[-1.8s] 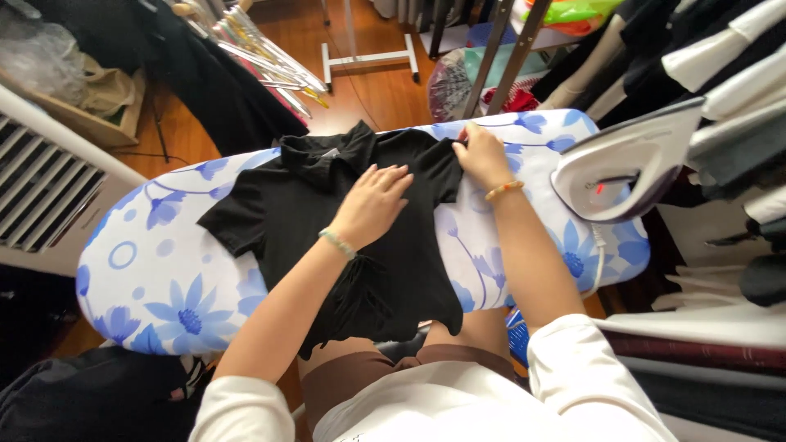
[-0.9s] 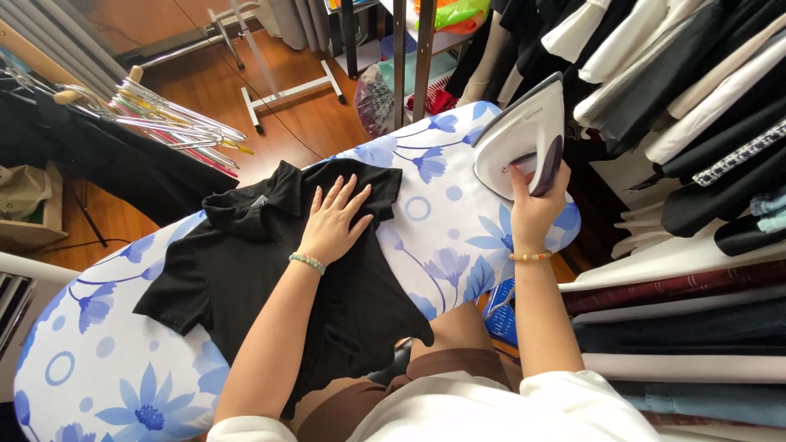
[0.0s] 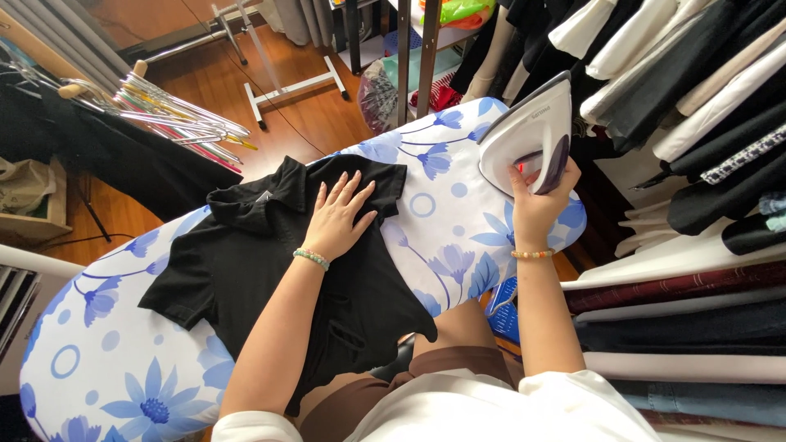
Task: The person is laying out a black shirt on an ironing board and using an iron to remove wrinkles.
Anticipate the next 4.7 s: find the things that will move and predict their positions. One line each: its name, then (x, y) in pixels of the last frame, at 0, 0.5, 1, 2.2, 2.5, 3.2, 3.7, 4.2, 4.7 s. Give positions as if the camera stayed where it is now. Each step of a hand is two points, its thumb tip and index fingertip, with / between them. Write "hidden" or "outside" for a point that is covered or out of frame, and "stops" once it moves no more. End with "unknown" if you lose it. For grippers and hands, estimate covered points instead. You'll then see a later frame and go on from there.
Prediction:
black short-sleeved collared shirt: (298, 279) (300, 277) (302, 274) stops
left hand: (377, 213)/(374, 183) (352, 193)/(351, 173) (371, 177)/(379, 169) (393, 267)/(387, 258) (390, 287)/(392, 258) stops
right hand: (511, 164)/(555, 155) (468, 225)/(487, 214) (396, 220)/(392, 214) (423, 217)/(421, 203) (416, 213)/(412, 192) (379, 231)/(373, 190) (391, 249)/(398, 200) (471, 224)/(491, 205) (522, 169)/(531, 168)

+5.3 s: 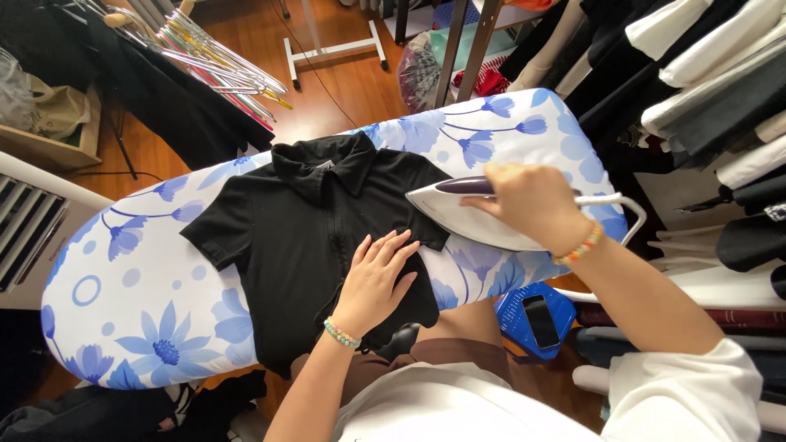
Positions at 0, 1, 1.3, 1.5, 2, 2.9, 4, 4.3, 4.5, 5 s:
white and purple steam iron: (491, 209) (485, 214) (463, 190) (467, 204) (465, 183) (481, 169) (482, 195) (485, 190) (482, 187) (506, 208)
left hand: (414, 273)/(418, 245) (414, 276)/(417, 247) (413, 275)/(416, 246) (413, 275)/(416, 246) (413, 275)/(416, 246) (413, 276)/(416, 246) (403, 263)/(405, 252) (397, 260)/(401, 253) stops
right hand: (466, 209)/(501, 187) (460, 201)/(501, 194) (442, 173)/(475, 163) (445, 188)/(481, 180) (446, 161)/(478, 151) (466, 162)/(489, 146) (463, 187)/(485, 189) (465, 179)/(488, 181) (465, 169)/(486, 176) (489, 194)/(515, 194)

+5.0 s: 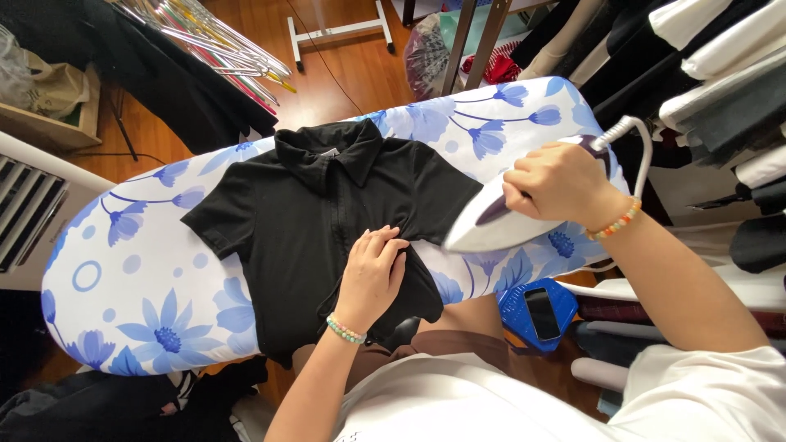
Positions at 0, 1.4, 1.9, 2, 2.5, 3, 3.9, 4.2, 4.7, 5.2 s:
white and purple steam iron: (518, 203) (489, 212) (480, 178) (489, 172) (492, 187) (484, 187) (606, 113) (587, 133) stops
left hand: (404, 254)/(406, 246) (407, 256)/(407, 248) (407, 256)/(407, 247) (407, 256)/(407, 247) (407, 257)/(408, 248) (409, 257)/(408, 248) (464, 224)/(467, 180) (465, 227)/(467, 182) (490, 312)/(510, 281) (258, 282)/(263, 270)
right hand: (501, 188)/(528, 189) (470, 194)/(505, 181) (461, 151)/(490, 140) (469, 143)/(499, 135) (469, 166)/(504, 153) (462, 161)/(491, 148) (633, 136)/(630, 147) (610, 155)/(612, 160) (604, 158)/(611, 159) (578, 212)/(601, 210)

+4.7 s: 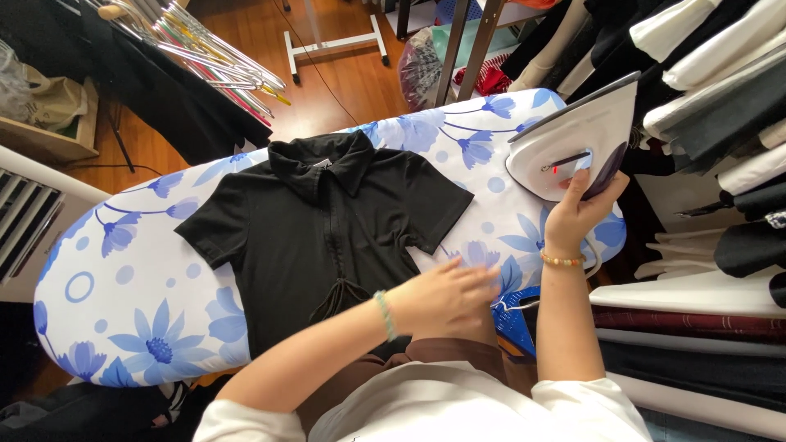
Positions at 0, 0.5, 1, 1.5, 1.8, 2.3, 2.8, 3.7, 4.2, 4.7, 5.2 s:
black short-sleeved collared shirt: (329, 243) (329, 243) (329, 243) (333, 248) (332, 247) (336, 249) (341, 248) (341, 249) (346, 246) (345, 243) (339, 249)
left hand: (481, 319)/(500, 287) (250, 291)/(254, 279) (262, 304)/(242, 299) (244, 308)/(231, 301) (251, 310)/(237, 304) (253, 323)/(236, 314) (256, 321)/(242, 312) (291, 230)/(285, 235) (369, 143)/(356, 135) (363, 133)/(348, 124) (331, 214)/(321, 197)
right hand: (587, 167)/(594, 168) (563, 219)/(585, 217) (439, 251)/(432, 248) (447, 244)/(439, 226) (450, 228)/(440, 227) (457, 277)/(464, 280) (415, 341)/(430, 353) (399, 159)/(413, 157) (398, 164)/(412, 159) (411, 144)/(423, 142) (426, 242)/(442, 246)

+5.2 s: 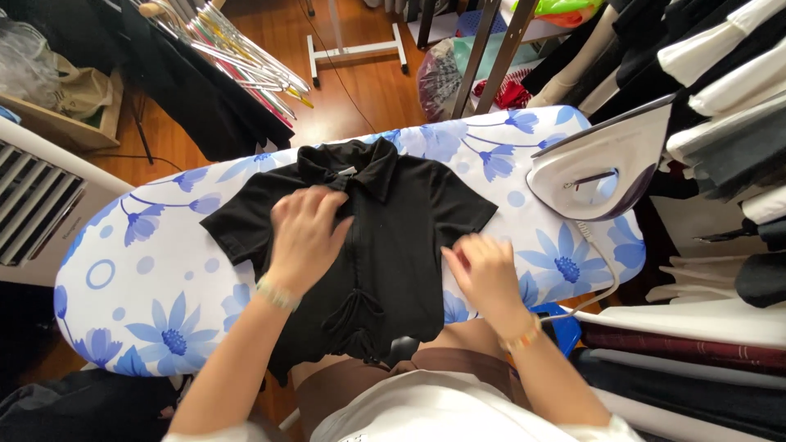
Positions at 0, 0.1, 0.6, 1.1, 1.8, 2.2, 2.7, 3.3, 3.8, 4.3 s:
left hand: (349, 218)/(341, 201) (316, 244)/(304, 229) (268, 314)/(258, 330) (261, 315)/(254, 331) (269, 342)/(256, 348) (275, 300)/(272, 298) (363, 168)/(354, 168) (367, 183)/(355, 173) (370, 212)/(379, 190) (363, 224)/(381, 202)
right hand: (440, 252)/(456, 257) (445, 274)/(460, 280) (446, 268)/(457, 281) (443, 285)/(455, 295) (438, 338)/(455, 347) (605, 267)/(615, 268) (403, 170)/(398, 168) (376, 140)/(382, 138) (381, 141)/(383, 131) (611, 216)/(677, 219)

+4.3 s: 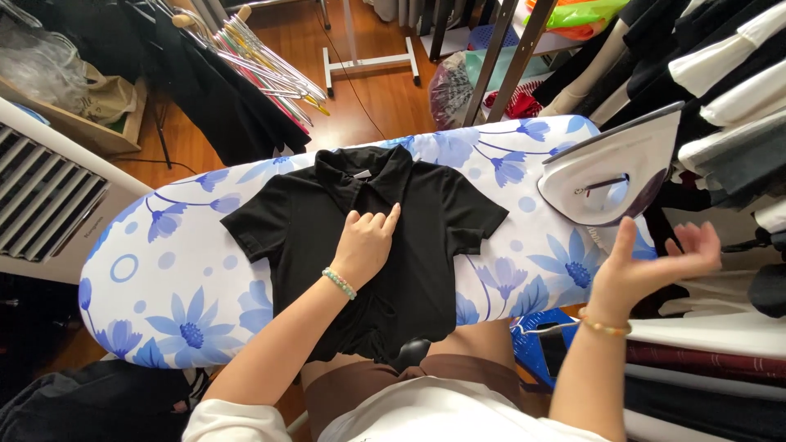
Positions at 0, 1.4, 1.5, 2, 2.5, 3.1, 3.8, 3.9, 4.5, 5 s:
white and purple steam iron: (609, 171) (418, 147) (419, 146) (422, 142) (426, 138) (446, 141) (413, 143) (409, 139) (433, 118) (396, 147)
left hand: (379, 227)/(397, 206) (385, 241)/(399, 213) (385, 241)/(399, 213) (385, 242)/(398, 214) (384, 242)/(396, 214) (383, 226)/(388, 206) (391, 225)/(398, 204) (390, 224)/(398, 204) (389, 226)/(399, 206) (390, 233)/(399, 209)
right hand: (627, 220)/(693, 223) (409, 122)/(430, 124) (411, 121)/(432, 124) (414, 117)/(435, 119) (421, 113)/(441, 116) (444, 127)/(462, 127) (411, 119)/(429, 122) (408, 113)/(426, 117) (440, 96)/(457, 103) (391, 128)/(410, 129)

